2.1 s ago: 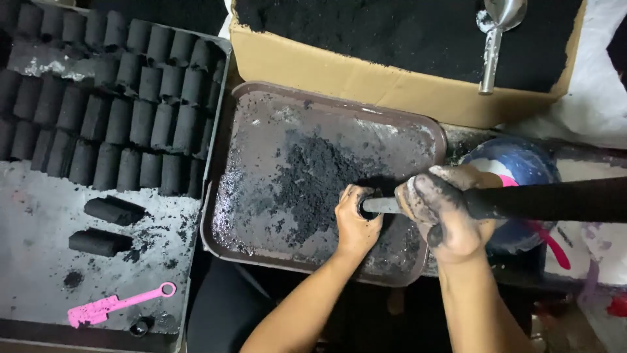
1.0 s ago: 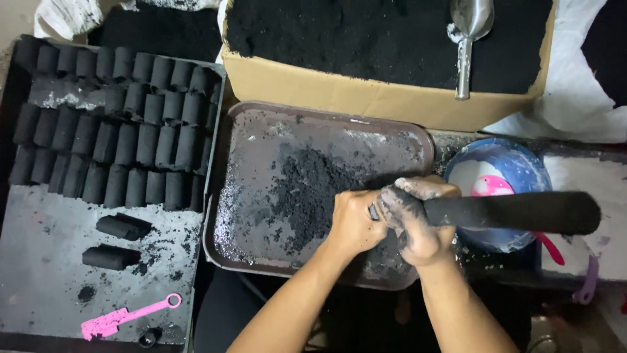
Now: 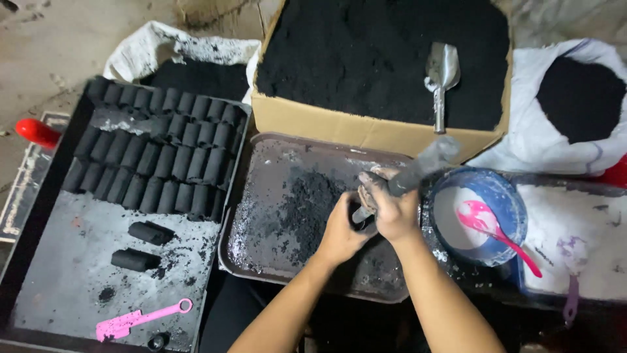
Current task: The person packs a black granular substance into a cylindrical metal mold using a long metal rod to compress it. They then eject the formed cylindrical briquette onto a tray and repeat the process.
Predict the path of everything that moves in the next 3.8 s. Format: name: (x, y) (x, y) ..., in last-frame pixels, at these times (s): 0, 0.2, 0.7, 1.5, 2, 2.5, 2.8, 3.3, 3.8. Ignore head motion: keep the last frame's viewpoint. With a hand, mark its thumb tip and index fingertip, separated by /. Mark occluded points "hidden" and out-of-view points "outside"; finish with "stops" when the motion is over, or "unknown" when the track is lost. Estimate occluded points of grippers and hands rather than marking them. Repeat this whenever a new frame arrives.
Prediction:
long metal rod: (400, 184) (405, 180) (429, 207) (416, 195) (415, 194) (414, 197) (412, 208) (417, 201) (438, 200)
left hand: (376, 224)/(364, 201) (383, 233)/(369, 215) (375, 227)/(370, 222) (388, 226)/(380, 210) (375, 218)/(366, 226) (370, 217)/(365, 224) (373, 203)/(365, 219) (381, 222)/(371, 211) (372, 227)/(367, 225)
right hand: (369, 179)/(368, 178) (369, 178)/(368, 175) (393, 191)/(397, 210) (374, 189)/(375, 205) (374, 185)/(375, 212) (374, 184)/(374, 192) (378, 192)/(375, 200) (383, 186)/(377, 197) (389, 189)/(387, 213)

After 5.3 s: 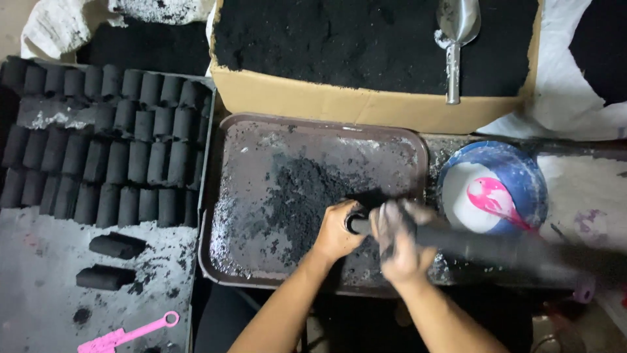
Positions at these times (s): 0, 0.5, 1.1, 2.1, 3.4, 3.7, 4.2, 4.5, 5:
long metal rod: (441, 240) (444, 223) (449, 269) (429, 200) (549, 283) (541, 307) (445, 259) (433, 256) (427, 205)
left hand: (371, 223)/(360, 223) (374, 225)/(365, 222) (374, 227)/(367, 224) (370, 222)/(360, 223) (375, 221)/(363, 221) (366, 217)/(360, 221) (364, 215)/(358, 221) stops
right hand: (390, 216)/(400, 216) (402, 202)/(410, 203) (409, 235)/(405, 241) (384, 190)/(385, 192) (484, 245)/(505, 255) (489, 265)/(495, 278) (409, 227)/(430, 233) (395, 214)/(411, 213) (375, 189)/(379, 202)

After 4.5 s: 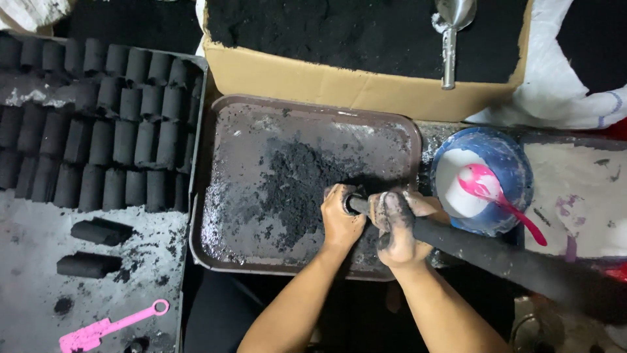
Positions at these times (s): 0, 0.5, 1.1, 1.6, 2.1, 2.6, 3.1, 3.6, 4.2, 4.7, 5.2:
long metal rod: (431, 233) (431, 178) (421, 186) (419, 206) (423, 214) (524, 240) (454, 201) (438, 195) (410, 247) (458, 234) (445, 234)
right hand: (394, 193)/(410, 192) (379, 164)/(382, 176) (384, 172)/(389, 169) (375, 182)/(384, 183) (369, 192)/(381, 186) (472, 204)/(483, 223) (410, 193)/(421, 190) (396, 190)/(395, 187) (387, 224)/(383, 211) (453, 238)/(443, 216) (411, 213)/(416, 206)

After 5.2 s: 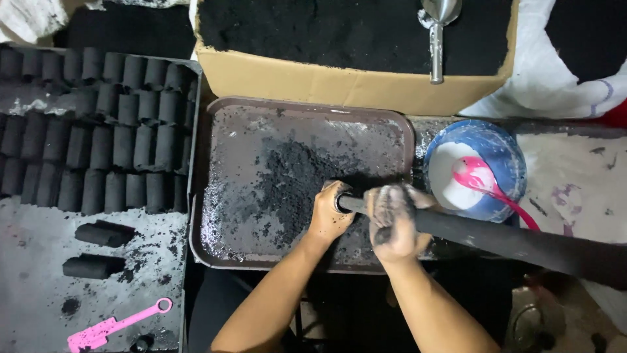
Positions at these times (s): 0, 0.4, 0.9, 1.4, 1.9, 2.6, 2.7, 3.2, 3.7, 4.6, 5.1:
long metal rod: (431, 223) (422, 185) (442, 180) (413, 142) (423, 187) (428, 207) (427, 226) (413, 258) (421, 202) (434, 199) (453, 206)
right hand: (399, 204)/(402, 196) (378, 180)/(383, 175) (390, 167)/(386, 170) (364, 164)/(366, 153) (394, 184)/(377, 174) (381, 186)/(385, 183) (378, 195)/(381, 195) (390, 240)/(380, 247) (380, 175)/(375, 177) (390, 170)/(382, 191) (403, 177)/(401, 192)

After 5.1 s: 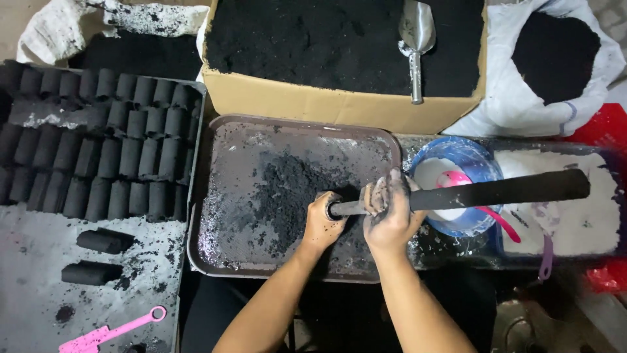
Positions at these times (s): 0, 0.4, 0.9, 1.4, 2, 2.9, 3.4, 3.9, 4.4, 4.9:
cylindrical metal mold: (333, 210) (333, 210) (333, 206) (332, 206) (339, 208) (262, 225) (235, 247) (258, 244) (260, 242) (190, 275)
long metal rod: (426, 199) (413, 203) (402, 193) (391, 192) (503, 250) (389, 246) (394, 304) (367, 313) (387, 312) (345, 312)
left hand: (349, 208)/(342, 207) (347, 203)/(341, 207) (345, 198)/(341, 203) (343, 200)/(339, 206) (349, 208)/(345, 204) (230, 196)/(253, 206) (229, 229)/(232, 236) (265, 240)/(242, 227) (258, 235)/(264, 235) (190, 255)/(190, 265)
right hand: (383, 176)/(381, 188) (373, 184)/(376, 180) (362, 175)/(364, 174) (350, 170)/(352, 174) (443, 206)/(427, 208) (380, 255)/(390, 260) (386, 297)/(387, 264) (354, 308)/(366, 296) (377, 313)/(378, 309) (349, 318)/(348, 338)

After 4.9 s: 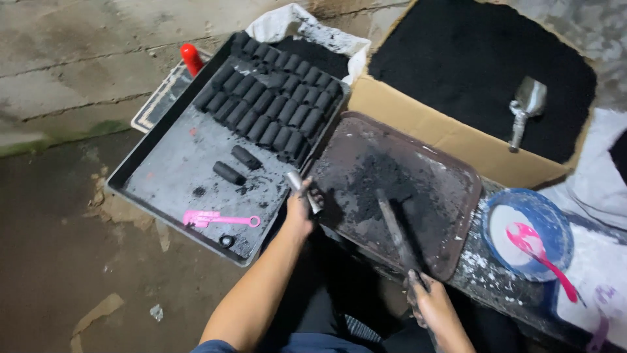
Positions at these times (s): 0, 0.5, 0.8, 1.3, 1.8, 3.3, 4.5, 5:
cylindrical metal mold: (305, 192) (218, 206) (214, 200) (213, 201) (212, 201) (215, 201) (216, 202) (218, 206)
long metal rod: (409, 265) (307, 243) (280, 236) (267, 233) (267, 231) (265, 231) (262, 231) (260, 232)
left hand: (313, 178)/(307, 186) (214, 192)/(215, 202) (210, 192)/(211, 200) (215, 188)/(215, 194) (217, 189)/(216, 195) (219, 191)/(219, 196) (220, 192)/(220, 197) (224, 195)/(222, 203)
right hand: (411, 269)/(403, 286) (325, 267)/(339, 253) (298, 253)/(313, 244) (293, 255)/(302, 237) (289, 251)/(301, 237) (290, 255)/(299, 238) (280, 251)/(292, 247) (276, 246)/(284, 248)

